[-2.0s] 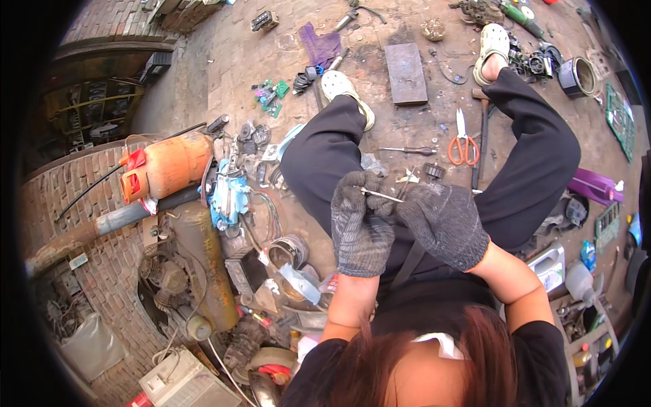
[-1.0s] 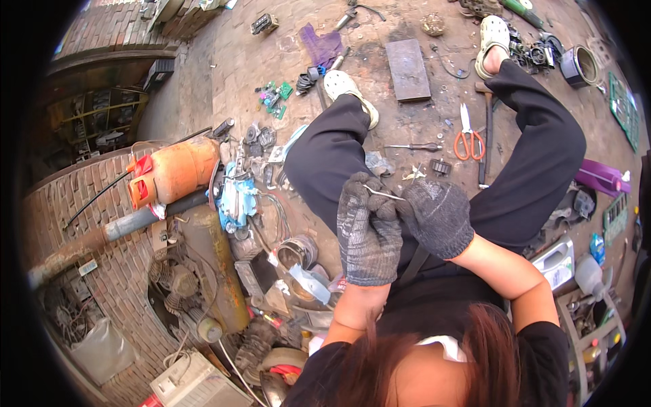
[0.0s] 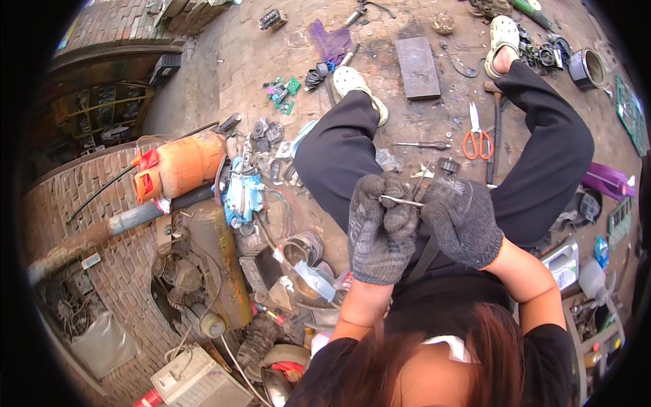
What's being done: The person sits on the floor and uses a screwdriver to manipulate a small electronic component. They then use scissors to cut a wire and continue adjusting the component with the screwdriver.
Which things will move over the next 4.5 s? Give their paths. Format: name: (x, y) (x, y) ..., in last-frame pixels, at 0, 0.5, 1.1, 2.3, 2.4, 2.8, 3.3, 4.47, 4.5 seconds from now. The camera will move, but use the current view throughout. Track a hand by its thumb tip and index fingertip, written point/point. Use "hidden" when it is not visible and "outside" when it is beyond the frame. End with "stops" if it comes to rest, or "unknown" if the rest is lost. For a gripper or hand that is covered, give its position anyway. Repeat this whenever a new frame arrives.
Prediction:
bent screwdriver with yellow and black handle: (413, 203) (411, 202) (409, 198) (409, 195) (408, 195) (414, 195) (460, 164) (455, 179) (454, 180)
small copper electronic component: (381, 198) (375, 193) (374, 186) (374, 181) (373, 181) (379, 182) (392, 194) (408, 219) (407, 220)
left hand: (357, 196)/(373, 183) (362, 198)/(377, 180) (368, 195)/(376, 172) (373, 188)/(379, 171) (375, 189)/(380, 170) (384, 193)/(384, 172) (379, 203)/(402, 186) (408, 222)/(394, 215) (407, 222)/(394, 215)
right hand: (429, 223)/(418, 207) (426, 223)/(413, 207) (419, 214)/(417, 203) (413, 204)/(417, 191) (412, 206)/(417, 192) (420, 206)/(422, 186) (435, 195)/(428, 176) (414, 222)/(415, 196) (414, 223)/(415, 198)

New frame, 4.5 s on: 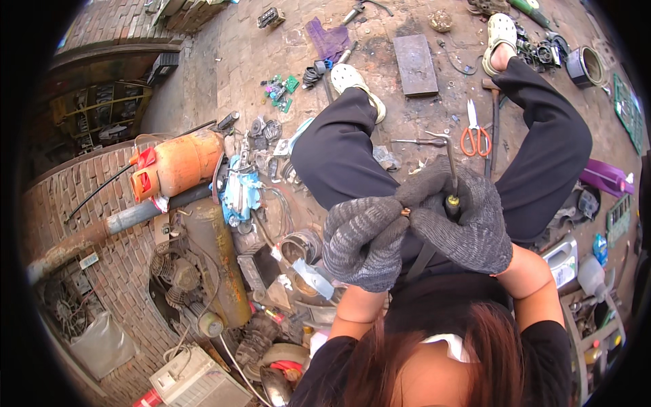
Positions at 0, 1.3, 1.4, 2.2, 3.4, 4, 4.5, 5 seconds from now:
bent screwdriver with yellow and black handle: (453, 171) (433, 161) (434, 162) (432, 155) (448, 125) (432, 127) stops
small copper electronic component: (406, 212) (404, 211) (405, 211) (405, 197) hidden hidden hidden hidden
hammer with rusty head and black handle: (494, 128) (494, 128) (494, 128) (494, 128) (494, 128) (495, 119) (488, 114) (452, 83)
left hand: (406, 214)/(393, 207) (405, 215)/(392, 211) (402, 214)/(391, 213) (405, 203)/(395, 203) (406, 106)/(406, 109) (409, 63)/(405, 66) (404, 68)/(405, 65) (406, 66)/(400, 55)
right hand: (413, 215)/(414, 189) (408, 215)/(409, 198) (409, 214)/(409, 198) (413, 198)/(409, 193) (432, 130)/(440, 128) (489, 115)/(507, 118) (486, 111)/(497, 116) (445, 89)/(455, 95)

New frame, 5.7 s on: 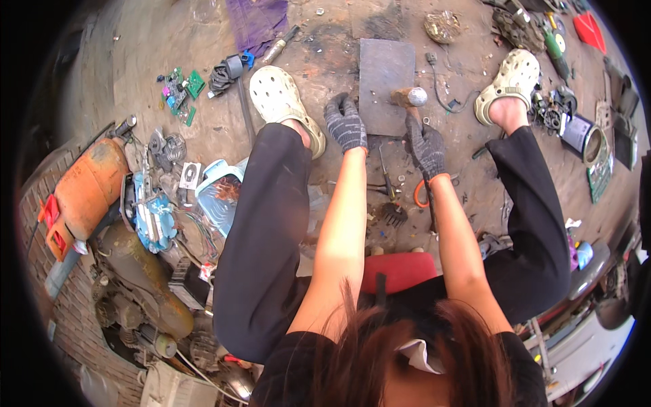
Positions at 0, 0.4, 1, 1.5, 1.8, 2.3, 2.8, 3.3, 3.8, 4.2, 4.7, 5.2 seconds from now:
hammer with rusty head and black handle: (417, 130) (390, 119) (388, 116) (402, 110) (387, 118) (386, 121) (422, 137) (419, 144) (431, 149) (427, 145) (432, 145) (422, 149)
left hand: (346, 100)/(343, 95) (340, 106)/(339, 103) (347, 103)/(345, 101) (356, 102)/(355, 99) (357, 103)/(355, 101) (357, 105)/(356, 102) (357, 100)/(355, 98) (356, 100)/(355, 97) (353, 100)/(353, 99) (356, 99)/(356, 99) (353, 100)/(353, 100) (358, 99)/(358, 99)
right hand: (408, 119)/(411, 139) (387, 109)/(398, 120) (394, 108)/(396, 128) (407, 104)/(409, 121) (389, 112)/(404, 120) (387, 114)/(405, 125) (433, 132)/(421, 146) (426, 138)/(417, 152) (436, 141)/(426, 152) (435, 135)/(428, 147) (430, 138)/(422, 150) (413, 142)/(423, 146)

